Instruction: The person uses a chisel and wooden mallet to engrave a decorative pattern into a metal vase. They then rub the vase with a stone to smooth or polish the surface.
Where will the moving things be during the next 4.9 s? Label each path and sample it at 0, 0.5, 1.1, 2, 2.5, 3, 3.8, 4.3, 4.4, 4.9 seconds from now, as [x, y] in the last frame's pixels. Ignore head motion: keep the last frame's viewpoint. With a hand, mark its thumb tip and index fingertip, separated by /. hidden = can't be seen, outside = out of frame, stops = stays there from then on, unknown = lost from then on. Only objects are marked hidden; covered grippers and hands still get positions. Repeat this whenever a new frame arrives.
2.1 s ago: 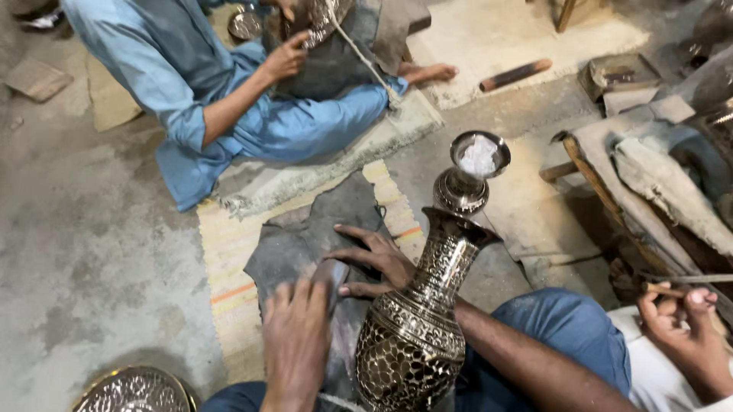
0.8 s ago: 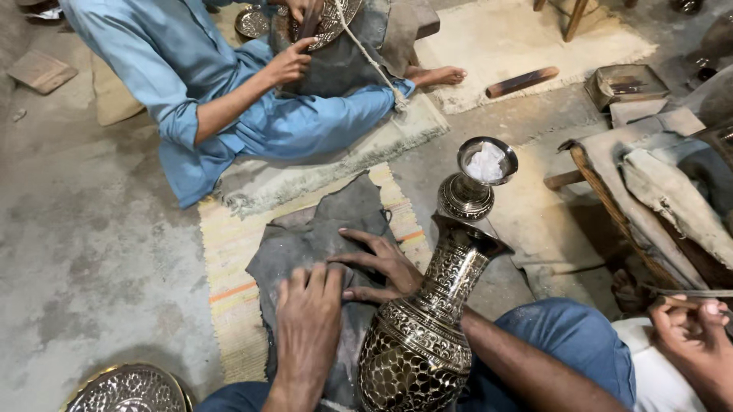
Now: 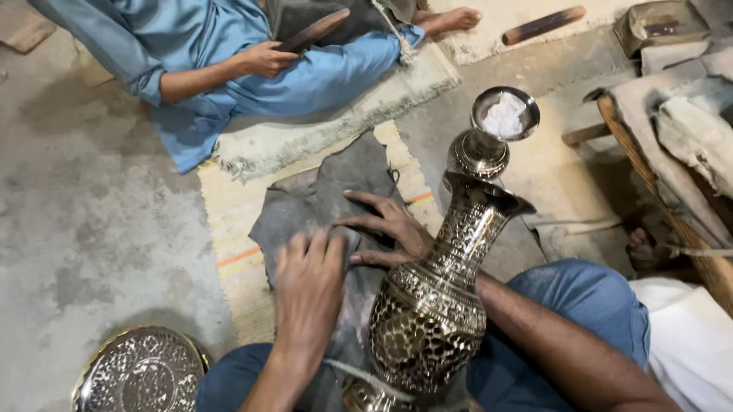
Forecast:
grey-brown polishing stone: [344, 245] [347, 243] [368, 214] [392, 221] [398, 222] [393, 216] [393, 217] [393, 220] [393, 220] [344, 261]
left hand: [330, 275]/[335, 246] [329, 269]/[331, 242] [371, 218]/[365, 198] [389, 213]/[385, 204] [397, 218]/[394, 210] [390, 215]/[387, 208] [391, 215]/[387, 209] [385, 211]/[388, 210] [388, 212]/[391, 209] [331, 269]/[331, 254]
right hand: [353, 266]/[339, 224] [354, 267]/[341, 225] [378, 216]/[376, 168] [394, 199]/[385, 194] [403, 185]/[394, 197] [397, 203]/[387, 197] [397, 202]/[387, 199] [395, 203]/[390, 196] [396, 201]/[390, 194] [369, 229]/[362, 208]

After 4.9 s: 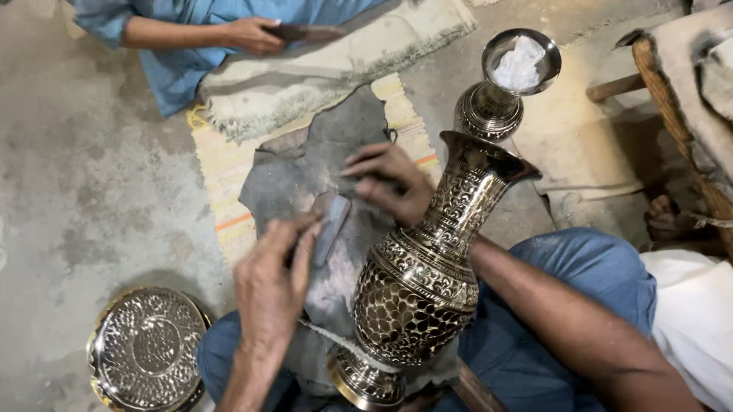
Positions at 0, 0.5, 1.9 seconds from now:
left hand: [314, 235]/[314, 218] [317, 255]/[322, 221] [292, 264]/[304, 229]
right hand: [355, 192]/[347, 170] [338, 240]/[320, 190] [334, 235]/[319, 186]

